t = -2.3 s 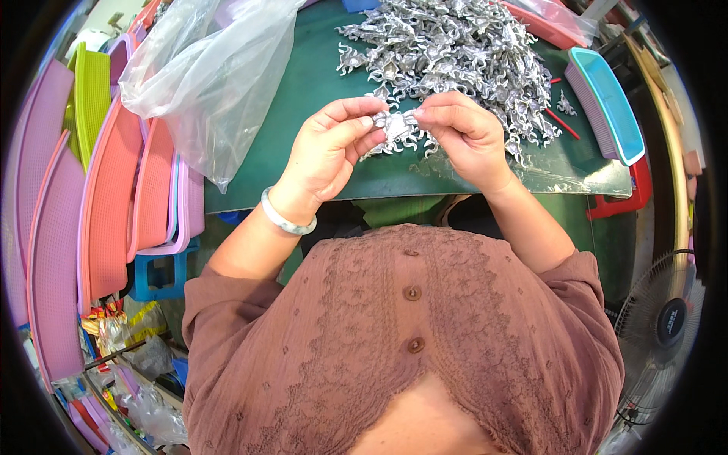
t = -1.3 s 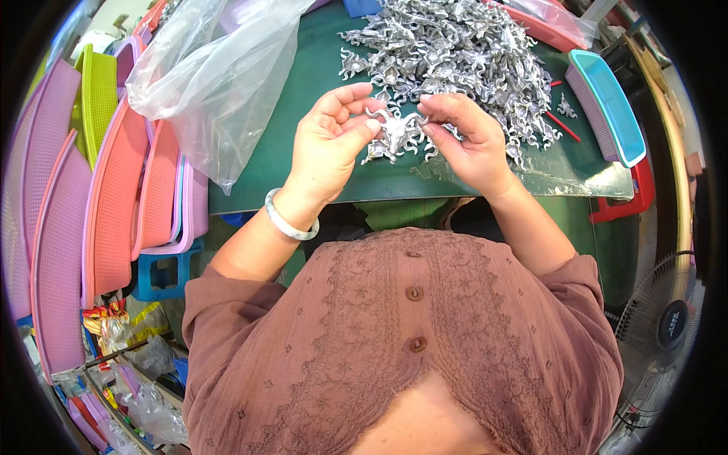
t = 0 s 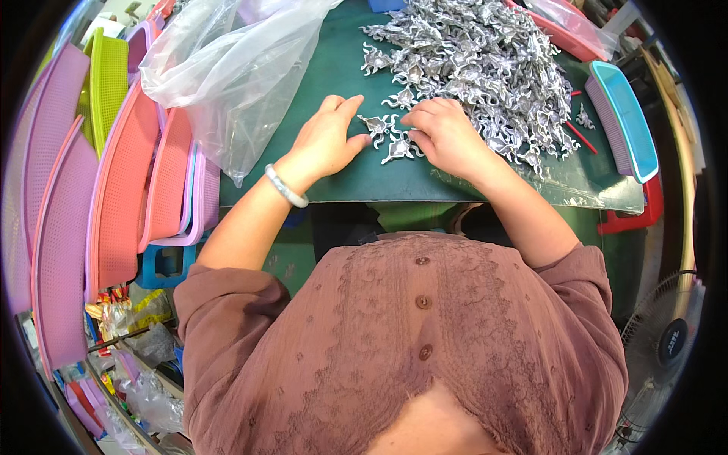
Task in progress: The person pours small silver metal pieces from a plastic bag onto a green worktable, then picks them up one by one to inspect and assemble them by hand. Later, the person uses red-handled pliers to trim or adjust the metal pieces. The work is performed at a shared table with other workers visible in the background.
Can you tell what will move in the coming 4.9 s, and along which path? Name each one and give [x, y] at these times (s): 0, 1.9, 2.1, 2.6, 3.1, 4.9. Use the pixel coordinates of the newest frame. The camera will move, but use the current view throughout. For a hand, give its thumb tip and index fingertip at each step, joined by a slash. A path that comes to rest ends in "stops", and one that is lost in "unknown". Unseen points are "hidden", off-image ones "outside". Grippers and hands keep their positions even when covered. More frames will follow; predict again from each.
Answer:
silver bull-skull metal piece: [377, 126] [412, 125] stops
left hand: [364, 138]/[363, 106] [396, 131]/[404, 115] [396, 132]/[404, 112] [396, 141]/[402, 108] stops
right hand: [417, 135]/[410, 125] [443, 125]/[429, 112] [444, 126]/[430, 114] [443, 128]/[430, 114] [443, 128]/[430, 115] [448, 129]/[433, 123]

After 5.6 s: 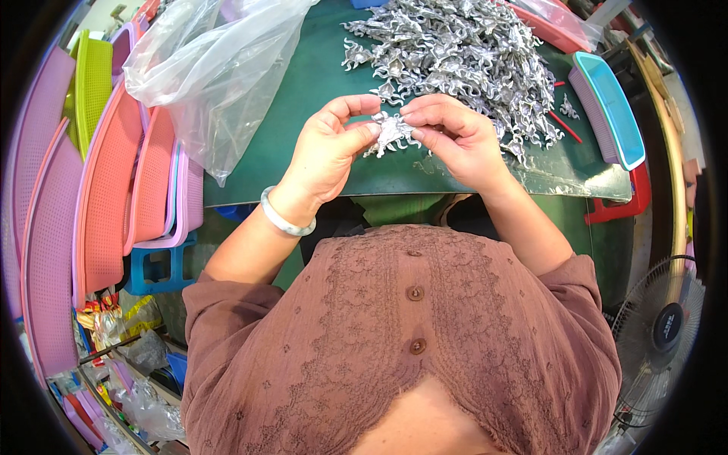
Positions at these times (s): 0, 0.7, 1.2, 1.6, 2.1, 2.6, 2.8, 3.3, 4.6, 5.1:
silver bull-skull metal piece: [391, 130] [392, 124] [390, 121] [390, 120] [393, 123] [393, 115] [392, 109] [388, 99] [396, 102] outside
left hand: [375, 120]/[378, 101] [378, 129]/[368, 90] [372, 120]/[368, 91] [374, 120]/[367, 90] [380, 123]/[368, 84] [371, 113]/[382, 107] [368, 110]/[380, 105] [363, 99]/[376, 94] [371, 115]/[384, 99] [306, 19]/[299, 5]
right hand: [419, 133]/[411, 118] [422, 123]/[413, 98] [424, 113]/[413, 97] [430, 110]/[417, 95] [428, 114]/[421, 92] [429, 107]/[422, 81] [427, 107]/[419, 79] [428, 94]/[416, 80] [429, 92]/[418, 86] [427, 101]/[417, 94]

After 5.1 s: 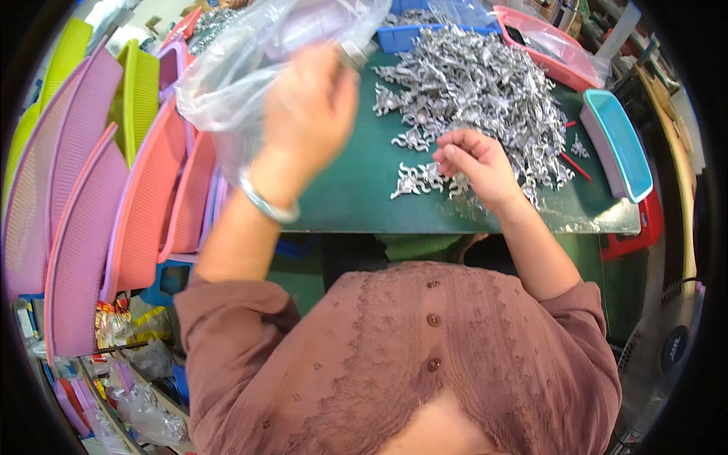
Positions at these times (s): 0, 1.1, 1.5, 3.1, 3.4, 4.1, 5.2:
silver bull-skull metal piece: [408, 181] [404, 185] [406, 175] [421, 173] stops
left hand: [345, 72]/[339, 58] [406, 204]/[395, 172] [410, 195]/[397, 160] [420, 191]/[419, 181] [421, 194]/[420, 180] [419, 194]/[420, 172] [417, 192]/[415, 161]
right hand: [448, 149]/[439, 142] [418, 185]/[403, 164] [424, 183]/[415, 151] [450, 159]/[438, 153] stops

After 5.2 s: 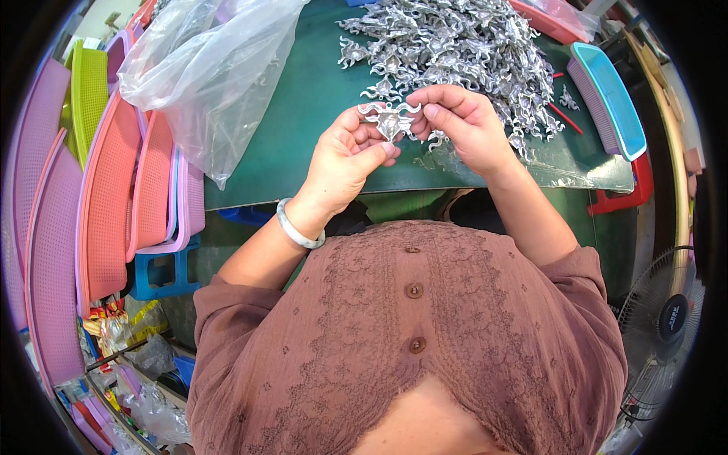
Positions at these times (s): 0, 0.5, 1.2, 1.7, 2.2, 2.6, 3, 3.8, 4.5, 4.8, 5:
silver bull-skull metal piece: [389, 122] [392, 121] [392, 122] [384, 122] [375, 114] [378, 117] [383, 117] [396, 115] stops
left hand: [391, 145]/[387, 112] [395, 143]/[390, 110] [395, 145]/[387, 109] [392, 142]/[394, 113] [379, 127]/[390, 116] [382, 131]/[393, 115] [386, 134]/[399, 114] [383, 132]/[401, 121] [393, 134]/[408, 130] stops
right hand: [428, 110]/[410, 101] [425, 111]/[412, 100] [423, 115]/[412, 101] [406, 117]/[393, 105] [424, 106]/[412, 99] [417, 109]/[406, 105] [420, 105]/[408, 103] [429, 99]/[419, 98] stops

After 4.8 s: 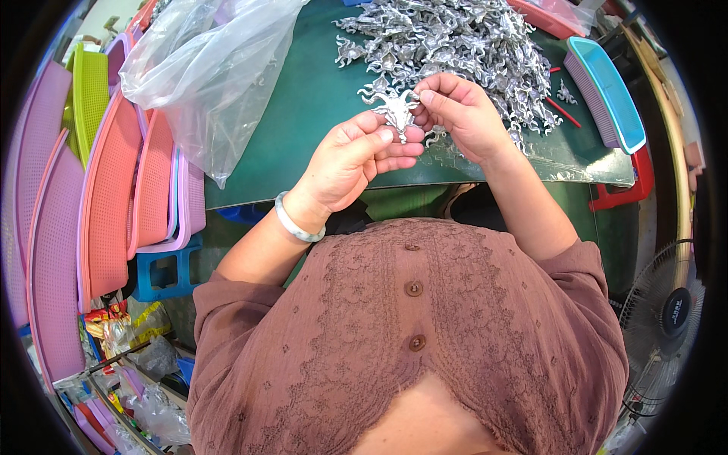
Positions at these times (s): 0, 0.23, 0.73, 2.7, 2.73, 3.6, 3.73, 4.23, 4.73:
silver bull-skull metal piece: [398, 111] [397, 113] [394, 112] outside outside hidden hidden hidden hidden
large clear plastic bag: [209, 73] [209, 73] [209, 73] [235, 42] [235, 40] [235, 28] [243, 37] stops
left hand: [388, 130]/[407, 120] [390, 130]/[405, 124] [388, 129]/[403, 121] [193, 5]/[190, 3] [188, 11]/[185, 9] [215, 46]/[209, 3] [248, 64]/[245, 21] [295, 174]/[289, 149] [301, 171]/[294, 149]
right hand: [425, 92]/[416, 94] [425, 95]/[415, 94] [424, 95]/[414, 97] [458, 99]/[449, 93] [459, 99]/[451, 94] [464, 6]/outside [447, 5]/outside [446, 9]/outside [467, 25]/[460, 8]

